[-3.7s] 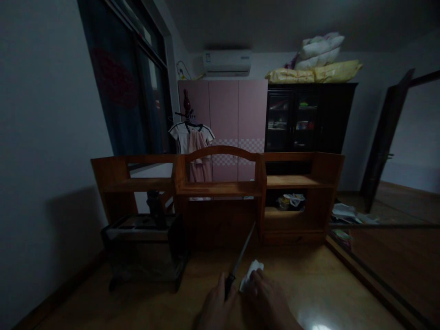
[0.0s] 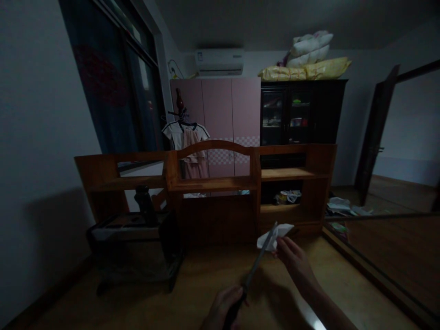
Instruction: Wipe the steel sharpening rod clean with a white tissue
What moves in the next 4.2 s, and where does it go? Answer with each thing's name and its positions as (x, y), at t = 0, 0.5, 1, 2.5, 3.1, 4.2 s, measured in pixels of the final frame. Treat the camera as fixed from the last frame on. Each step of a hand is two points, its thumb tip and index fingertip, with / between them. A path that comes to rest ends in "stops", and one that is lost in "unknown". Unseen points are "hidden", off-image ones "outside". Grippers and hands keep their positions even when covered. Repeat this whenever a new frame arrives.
steel sharpening rod with black handle: (252, 273) (244, 273) (253, 281) (253, 282) (246, 280) (249, 291)
white tissue: (274, 237) (242, 262) (266, 246) (266, 247) (247, 268) (258, 254)
left hand: (238, 287)/(246, 299) (230, 281)/(241, 295) (240, 290)/(249, 302) (237, 284)/(252, 310) (235, 283)/(249, 306) (241, 293)/(256, 303)
right hand: (279, 242)/(277, 246) (250, 273)/(244, 267) (272, 246)/(267, 246) (273, 246)/(269, 246) (252, 278)/(249, 271) (265, 255)/(262, 252)

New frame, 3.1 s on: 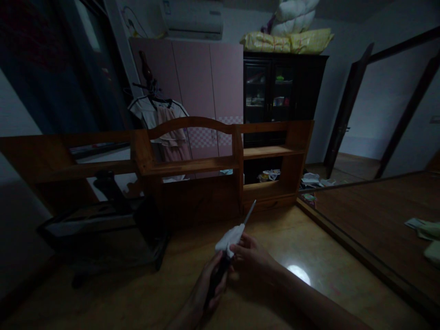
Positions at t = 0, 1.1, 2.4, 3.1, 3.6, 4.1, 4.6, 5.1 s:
steel sharpening rod with black handle: (230, 249) (232, 258) (236, 248) (233, 245) (231, 247) (231, 245) (234, 247) (235, 248)
white tissue: (230, 239) (240, 226) (250, 217) (229, 240) (239, 224) (227, 240) (246, 218) (247, 217)
left hand: (219, 253)/(233, 270) (225, 261)/(238, 267) (235, 268)/(237, 276) (230, 266)/(230, 278) (230, 267)/(229, 274) (228, 266)/(230, 272) (232, 269)/(231, 274) (232, 270)/(230, 276)
right hand: (234, 247)/(231, 242) (246, 226)/(243, 224) (254, 218)/(251, 218) (232, 248)/(230, 245) (246, 227)/(243, 220) (230, 247)/(227, 245) (250, 222)/(247, 218) (251, 223)/(248, 218)

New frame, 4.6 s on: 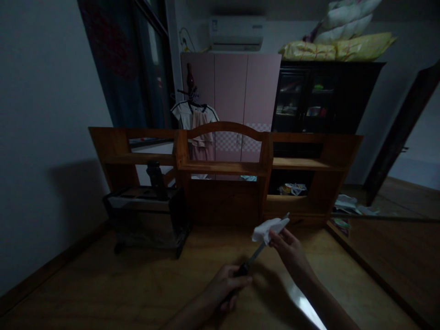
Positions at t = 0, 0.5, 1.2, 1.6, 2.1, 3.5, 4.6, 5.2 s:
white tissue: (269, 229) (270, 228) (262, 234) (268, 229) (251, 249) (251, 241) stops
right hand: (274, 234)/(270, 229) (275, 235)/(271, 230) (267, 239)/(264, 235) (273, 236)/(272, 231) (255, 253)/(252, 254) (266, 239)/(258, 237) (255, 248)/(253, 242) (263, 239)/(252, 244)

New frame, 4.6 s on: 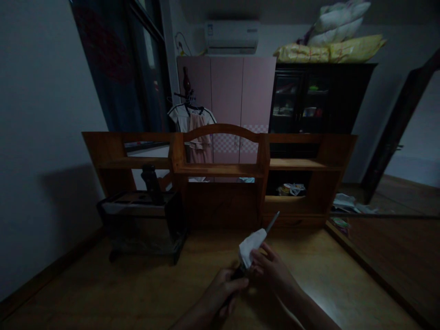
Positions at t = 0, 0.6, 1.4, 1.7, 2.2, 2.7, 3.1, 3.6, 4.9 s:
left hand: (247, 279)/(249, 289) (246, 277)/(245, 285) (246, 275)/(243, 282) (246, 277)/(244, 284) (248, 279)/(245, 285) stops
right hand: (254, 252)/(252, 245) (262, 242)/(250, 247) (265, 244)/(265, 243) (260, 246)/(262, 247) (260, 247)/(258, 246) (260, 247)/(258, 246) (259, 247)/(258, 246) (259, 247)/(258, 246) (257, 251)/(253, 247)

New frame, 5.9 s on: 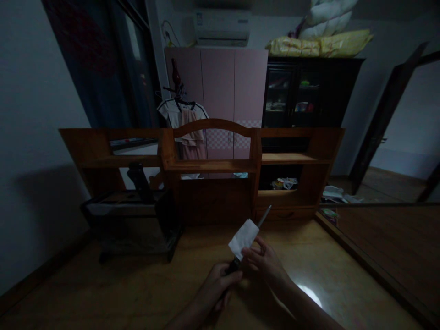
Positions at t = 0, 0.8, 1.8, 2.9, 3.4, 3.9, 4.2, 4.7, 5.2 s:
right hand: (246, 250)/(246, 240) (249, 247)/(246, 246) (253, 244)/(252, 243) (248, 246)/(245, 244) (254, 242)/(253, 241) (247, 248)/(243, 248) (247, 249)/(243, 251) (250, 246)/(246, 249) (253, 242)/(249, 244)

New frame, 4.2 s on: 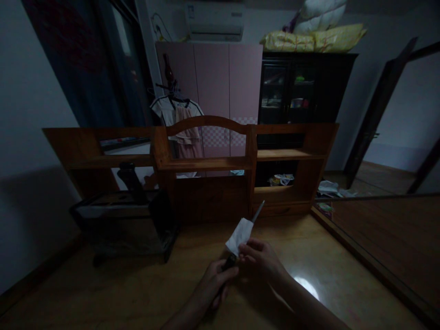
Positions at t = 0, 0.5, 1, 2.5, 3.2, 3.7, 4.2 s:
white tissue: (239, 236) (241, 236) (243, 232) (254, 223) (246, 229) (245, 232) (255, 223)
right hand: (242, 246)/(239, 248) (246, 243)/(242, 246) (248, 239)/(245, 241) (255, 232)/(252, 232) (245, 240)/(242, 240) (245, 241)/(242, 239) (255, 230)/(252, 229)

